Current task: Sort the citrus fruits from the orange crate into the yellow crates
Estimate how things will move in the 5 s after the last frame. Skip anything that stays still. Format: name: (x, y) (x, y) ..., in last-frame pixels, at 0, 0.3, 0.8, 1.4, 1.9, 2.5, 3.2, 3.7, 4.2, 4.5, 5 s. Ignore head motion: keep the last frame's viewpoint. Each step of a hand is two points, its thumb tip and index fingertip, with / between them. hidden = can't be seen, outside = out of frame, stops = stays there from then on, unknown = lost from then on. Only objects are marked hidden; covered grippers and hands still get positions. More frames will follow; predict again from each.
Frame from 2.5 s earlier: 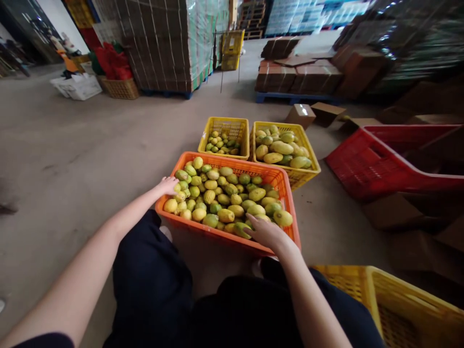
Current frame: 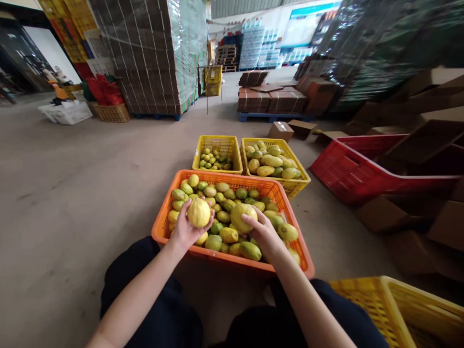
greenish-yellow citrus fruit: (244, 217) (233, 223) (230, 224) (230, 223) (234, 214) (240, 214) (239, 218) (251, 221) (250, 213) (251, 215) (245, 214)
round yellow citrus fruit: (199, 213) (198, 212) (206, 215) (208, 216) (201, 205) (204, 199) (215, 206) (223, 210) (222, 209) (215, 212) (207, 213)
left hand: (194, 198)/(202, 199) (196, 194)/(202, 199) (207, 198)/(214, 207) (211, 202)/(219, 210) (193, 193)/(198, 193) (198, 189)/(212, 195) (225, 217)/(216, 195) (227, 229)/(222, 198) (219, 214)/(217, 192) (209, 197)/(221, 200) (205, 200)/(210, 198)
right hand: (240, 213)/(240, 209) (229, 215)/(226, 213) (218, 224)/(222, 215) (216, 225)/(221, 215) (225, 208)/(227, 205) (242, 194)/(235, 207) (226, 223)/(239, 204) (237, 222)/(246, 208) (249, 207)/(248, 201) (259, 196)/(244, 202) (248, 199)/(241, 200)

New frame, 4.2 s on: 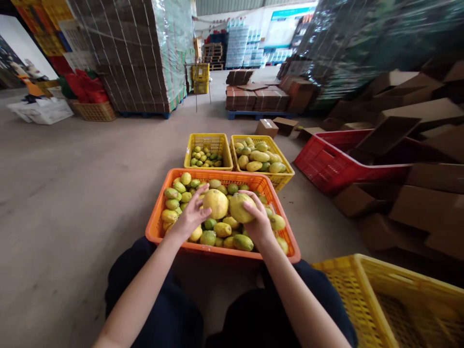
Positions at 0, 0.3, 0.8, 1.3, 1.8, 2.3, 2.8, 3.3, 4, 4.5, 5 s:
greenish-yellow citrus fruit: (242, 207) (243, 208) (237, 208) (243, 217) (240, 220) (233, 210) (232, 209) (238, 213) (238, 213) (228, 227) (211, 163)
round yellow citrus fruit: (215, 204) (209, 208) (201, 210) (202, 219) (203, 218) (201, 206) (200, 206) (197, 208) (197, 209) (187, 207) (175, 207)
left hand: (213, 209)/(210, 188) (202, 193)/(215, 196) (198, 197)/(203, 194) (203, 200)/(208, 206) (203, 199)/(206, 203) (195, 196)/(206, 192) (194, 197)/(206, 192) (190, 196)/(197, 185) (192, 196)/(198, 185) (181, 202)/(184, 194) (171, 199)/(176, 190)
right hand: (241, 201)/(240, 195) (250, 190)/(237, 196) (240, 193)/(233, 195) (245, 201)/(238, 205) (242, 204)/(233, 207) (237, 197)/(230, 195) (237, 199)/(232, 195) (242, 196)/(239, 198) (240, 200)/(232, 194) (230, 219)/(226, 218) (215, 156)/(212, 159)

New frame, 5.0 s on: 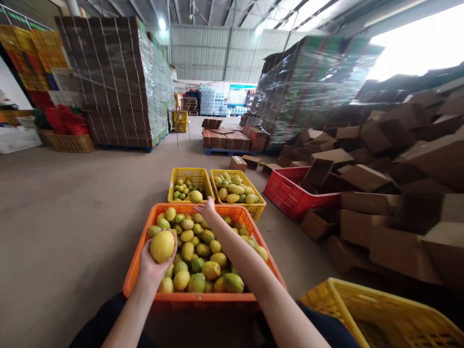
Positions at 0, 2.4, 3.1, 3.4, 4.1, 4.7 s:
smooth light-green citrus fruit: hidden hidden hidden hidden (157, 254) (162, 264)
left hand: (158, 237)/(163, 225) (190, 239)/(190, 234) (199, 246)/(202, 249) (192, 246)/(196, 248) (152, 245)/(158, 236) (159, 253)/(162, 246)
right hand: (199, 190)/(196, 192) (254, 192)/(253, 189) unknown

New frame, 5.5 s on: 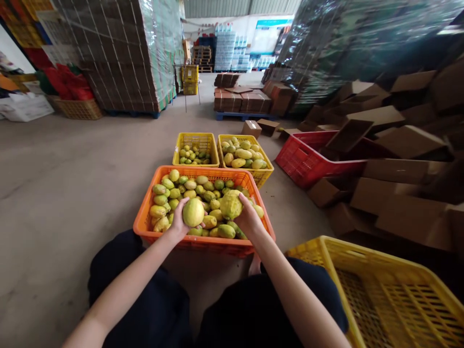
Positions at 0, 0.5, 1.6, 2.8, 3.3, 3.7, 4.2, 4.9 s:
smooth light-green citrus fruit: (193, 213) (198, 215) (191, 205) (195, 204) (200, 197) (201, 198) stops
bumpy ridged yellow citrus fruit: (231, 205) (222, 211) (222, 211) (224, 206) (225, 199) stops
left hand: (189, 198)/(203, 198) (192, 200)/(197, 198) (186, 193)/(197, 192) (188, 197)/(201, 199) (204, 198)/(198, 188) (211, 206)/(203, 190) (211, 206)/(203, 189) (208, 210)/(205, 195)
right hand: (236, 192)/(227, 196) (216, 220)/(218, 204) (227, 194)/(215, 198) (229, 200)/(218, 200) (220, 198)/(228, 193) (215, 205)/(230, 192) (216, 207)/(231, 193) (220, 208)/(231, 202)

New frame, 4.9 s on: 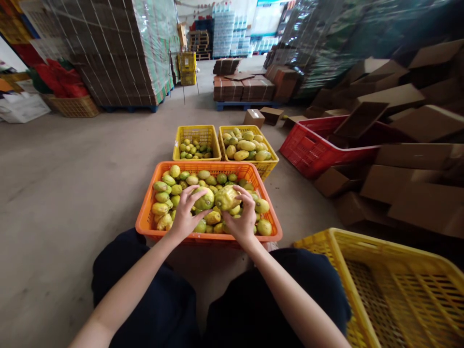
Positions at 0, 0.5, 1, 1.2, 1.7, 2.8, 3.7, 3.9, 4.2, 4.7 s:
smooth light-green citrus fruit: (204, 199) (202, 200) (202, 201) (202, 201) (203, 201) (189, 202) (190, 224) (189, 223) (190, 222) (190, 205)
bumpy ridged yellow citrus fruit: (227, 198) (227, 200) (228, 201) (228, 201) (226, 200) (225, 205) (230, 222) (229, 224) (229, 223) (226, 206)
left hand: (211, 209)/(206, 193) (209, 210)/(206, 196) (209, 209)/(206, 197) (206, 209)/(207, 197) (202, 200)/(199, 193) (185, 189)/(197, 192) (196, 208)/(196, 221) (195, 206)/(195, 219) (195, 200)/(195, 214) (186, 195)/(192, 189)
right hand: (223, 206)/(234, 200) (225, 208)/(233, 203) (227, 209)/(229, 206) (230, 209)/(228, 206) (225, 203)/(229, 191) (226, 191)/(219, 194) (233, 207)/(220, 213) (233, 209)/(219, 215) (231, 205)/(217, 211) (232, 195)/(222, 194)

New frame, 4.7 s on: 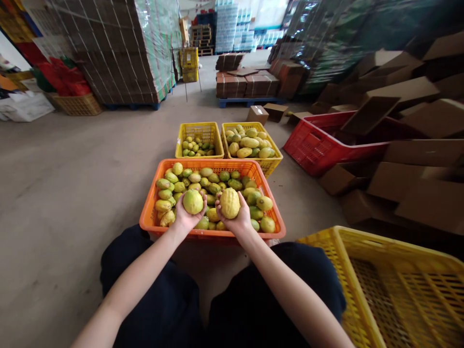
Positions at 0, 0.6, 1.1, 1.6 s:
smooth light-green citrus fruit: (193, 202) (191, 200) (205, 212) hidden
bumpy ridged yellow citrus fruit: (230, 203) (232, 202) (238, 198) (265, 195)
left hand: (189, 193)/(196, 187) (187, 190)/(196, 183) (203, 202)/(214, 207) unknown
right hand: (235, 192)/(225, 191) (237, 191)/(227, 189) (244, 189)/(233, 184) (272, 184)/(261, 179)

